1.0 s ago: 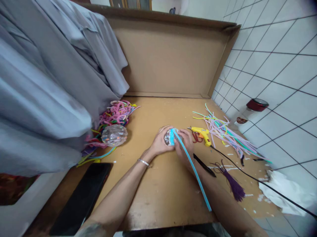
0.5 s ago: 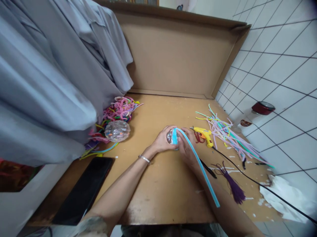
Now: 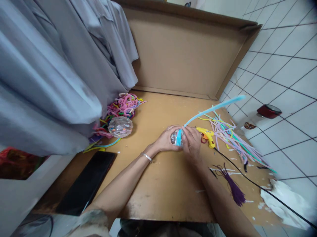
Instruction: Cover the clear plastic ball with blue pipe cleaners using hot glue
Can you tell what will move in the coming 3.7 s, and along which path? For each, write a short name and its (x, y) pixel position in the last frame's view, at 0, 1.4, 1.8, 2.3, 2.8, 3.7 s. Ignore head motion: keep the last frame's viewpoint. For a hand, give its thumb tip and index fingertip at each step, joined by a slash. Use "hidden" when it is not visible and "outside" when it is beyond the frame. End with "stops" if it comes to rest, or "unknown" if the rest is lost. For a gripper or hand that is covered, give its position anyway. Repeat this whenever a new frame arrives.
clear plastic ball with blue band: (177, 138) (173, 133) (173, 132) (173, 133) (175, 135) (178, 139)
long blue pipe cleaner: (211, 109) (180, 111) (185, 105) (200, 119) (199, 158) (220, 164)
left hand: (180, 148)/(183, 129) (176, 137)/(172, 122) (175, 134)/(172, 123) (177, 139)/(174, 123) (178, 143)/(177, 126) (180, 150)/(183, 131)
right hand: (184, 136)/(180, 128) (174, 140)/(178, 127) (173, 141)/(178, 127) (175, 142)/(179, 128) (183, 136)/(182, 131) (185, 134)/(182, 134)

